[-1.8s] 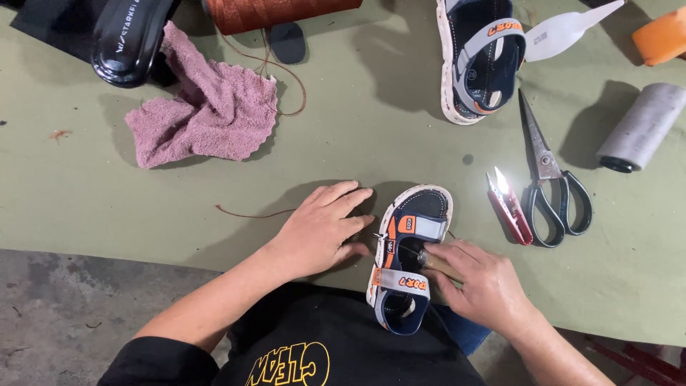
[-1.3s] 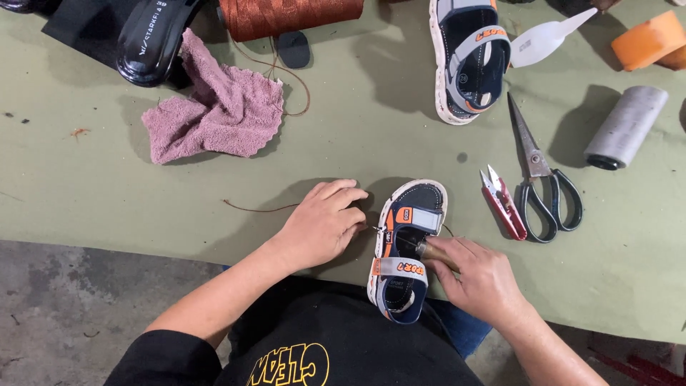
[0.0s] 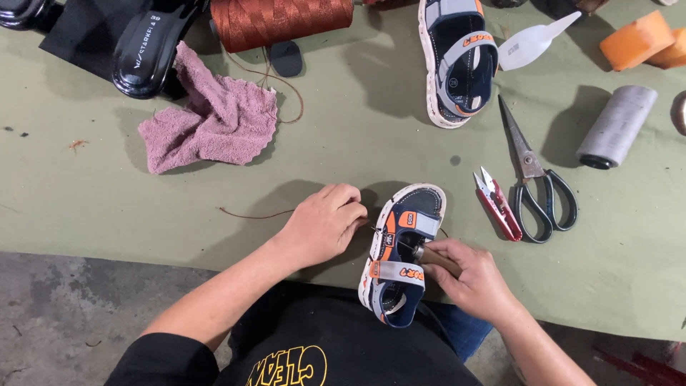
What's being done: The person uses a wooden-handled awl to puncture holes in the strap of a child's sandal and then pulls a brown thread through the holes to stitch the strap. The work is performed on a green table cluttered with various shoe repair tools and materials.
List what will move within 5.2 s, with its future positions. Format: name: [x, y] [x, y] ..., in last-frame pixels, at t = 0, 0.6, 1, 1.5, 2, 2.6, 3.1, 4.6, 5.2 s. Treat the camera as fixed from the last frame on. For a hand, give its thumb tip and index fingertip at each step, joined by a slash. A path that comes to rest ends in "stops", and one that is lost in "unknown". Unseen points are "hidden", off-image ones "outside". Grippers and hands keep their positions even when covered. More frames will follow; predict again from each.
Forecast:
navy and orange child's sandal: [403, 252] [399, 254] [396, 257] [394, 262] [393, 266] [390, 272] [388, 274] [386, 257] [395, 247]
wooden-handled awl: [431, 257] [430, 261] [424, 265] [422, 274] [419, 277] [414, 285] [411, 298] [444, 288] [433, 275]
brown stitching thread: [289, 211] [305, 211] [314, 214] [314, 214] [314, 214] [314, 214] [315, 214] [428, 245] [431, 244]
left hand: [361, 217]/[357, 216] [371, 243]/[368, 216] [380, 246]/[388, 227] [380, 260]/[399, 242] [385, 282]/[407, 263] [383, 275]/[401, 271] [378, 277]/[399, 272] [364, 254]/[365, 204] [386, 282]/[379, 256]
right hand: [428, 267]/[426, 248] [423, 272]/[419, 253] [423, 276]/[418, 261] [417, 284]/[415, 269] [416, 287]/[413, 272] [415, 292]/[403, 281] [417, 302]/[407, 301] [449, 301]/[440, 273] [430, 282]/[433, 258]

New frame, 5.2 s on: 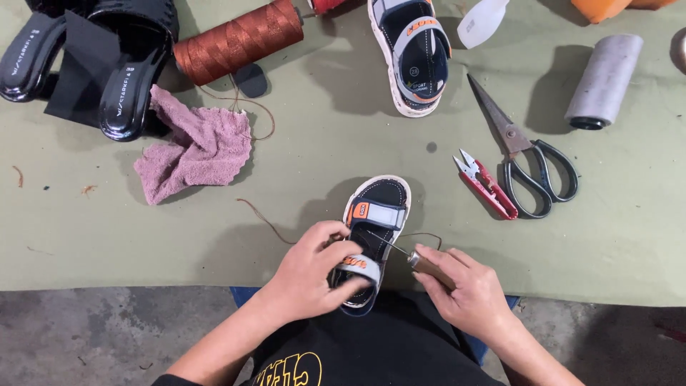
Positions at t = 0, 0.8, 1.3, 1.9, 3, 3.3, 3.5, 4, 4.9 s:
wooden-handled awl: [422, 265] [412, 261] [427, 267] [421, 271] [431, 270] [431, 269] [428, 275] [430, 274] [461, 267]
brown stitching thread: [412, 234] [414, 235] [305, 233] [291, 228] [420, 237] [419, 238] [418, 238] [420, 240] [426, 239]
left hand: [368, 278]/[357, 252] [331, 263]/[342, 259] [331, 273]/[352, 247] [347, 241]/[336, 253] [355, 230]/[358, 248] [350, 237]/[360, 241] [366, 234]/[361, 244] [373, 235]/[369, 240] [370, 239]/[366, 249]
right hand: [422, 273]/[420, 248] [411, 272]/[405, 245] [431, 275]/[422, 254] [421, 280]/[417, 255] [431, 281]/[432, 255] [432, 280]/[431, 254] [427, 285]/[428, 260] [427, 284]/[428, 258] [462, 279]/[459, 254]

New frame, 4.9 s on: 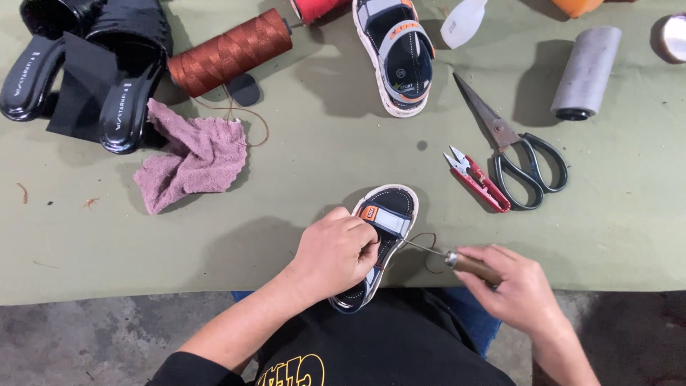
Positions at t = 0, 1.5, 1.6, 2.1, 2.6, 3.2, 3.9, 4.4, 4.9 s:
navy and orange child's sandal: [375, 247] [367, 242] [367, 238] [359, 241] [355, 257] [347, 246] stops
wooden-handled awl: [459, 262] [500, 217] stops
brown stitching thread: [422, 235] hidden hidden [430, 243] [365, 254] [401, 244] [351, 250] [356, 240] [375, 244]
left hand: [368, 238]/[364, 248] [349, 247]/[365, 250] [351, 248]/[371, 250] [356, 250]/[353, 248] [351, 258]/[358, 257] [341, 275]/[341, 247] [336, 260]/[333, 259] [337, 250]/[334, 253] [336, 246]/[343, 255]
right hand: [460, 274]/[456, 250] [365, 263]/[372, 252] [364, 254]/[371, 248] [363, 245]/[364, 245] [367, 259]/[371, 257] [363, 318]/[353, 289] [358, 247]/[355, 257] [358, 239]/[357, 249] [383, 266]/[377, 249]

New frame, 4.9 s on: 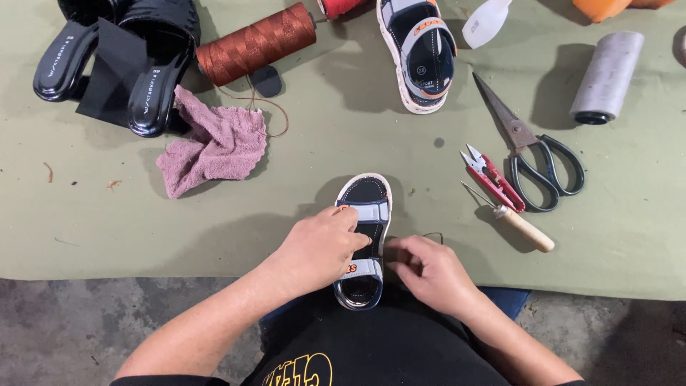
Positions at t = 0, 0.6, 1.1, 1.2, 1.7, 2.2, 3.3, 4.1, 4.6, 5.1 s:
brown stitching thread: [388, 240] [389, 238] [386, 235] [379, 235] [374, 244] [384, 254] [360, 235] [358, 239] [369, 247] [381, 231]
left hand: [350, 240]/[356, 250] [353, 238]/[349, 252] [356, 242]/[355, 246] [355, 243]/[353, 247] [347, 243]/[349, 246] [352, 240]/[352, 246] [345, 241]/[337, 244] [349, 238]/[340, 249] [362, 244]/[349, 242] [376, 231]/[382, 236]
right hand: [394, 263]/[389, 245] [400, 246]/[396, 246] [395, 239]/[389, 236] [384, 239]/[381, 230] [380, 245]/[378, 245] [393, 255]/[391, 253] [365, 237]/[362, 236] [367, 241]/[362, 246] [386, 250]/[372, 249] [373, 241]/[373, 219]

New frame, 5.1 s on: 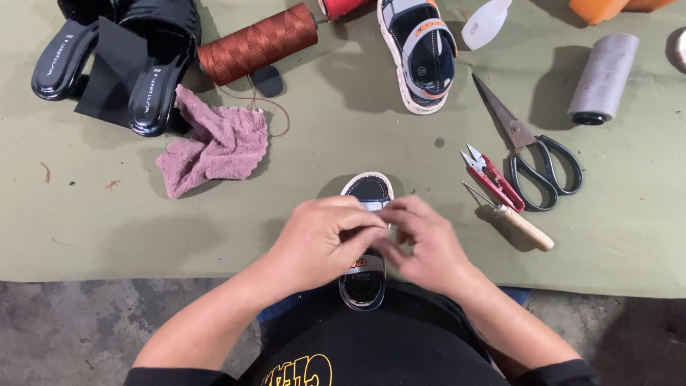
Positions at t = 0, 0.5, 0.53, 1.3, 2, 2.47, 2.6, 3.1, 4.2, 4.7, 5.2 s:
navy and orange child's sandal: [363, 244] [363, 244] [363, 244] [363, 244] [363, 244] [374, 229] [379, 232] [384, 234] [381, 229] stops
brown stitching thread: [384, 228] [405, 231] [410, 231] [397, 238] [348, 226] [347, 202] [335, 199] [295, 203] [358, 215] [349, 215] [358, 206]
left hand: [379, 228]/[385, 233] [326, 230]/[330, 215] [327, 232]/[330, 215] [309, 224]/[308, 227] [325, 201]/[327, 207] [342, 206]/[342, 212] [320, 201]/[321, 203] [340, 233]/[344, 223] [331, 217]/[332, 229] [341, 202]/[334, 219] [347, 188]/[341, 206]
right hand: [374, 238]/[375, 217] [475, 218]/[455, 232] [479, 219]/[457, 231] [422, 246]/[432, 253] [399, 216]/[395, 227] [363, 211]/[348, 197] [373, 216]/[355, 199] [393, 224]/[382, 202] [409, 245]/[419, 255] [399, 241]/[406, 250] [403, 230]/[412, 241]

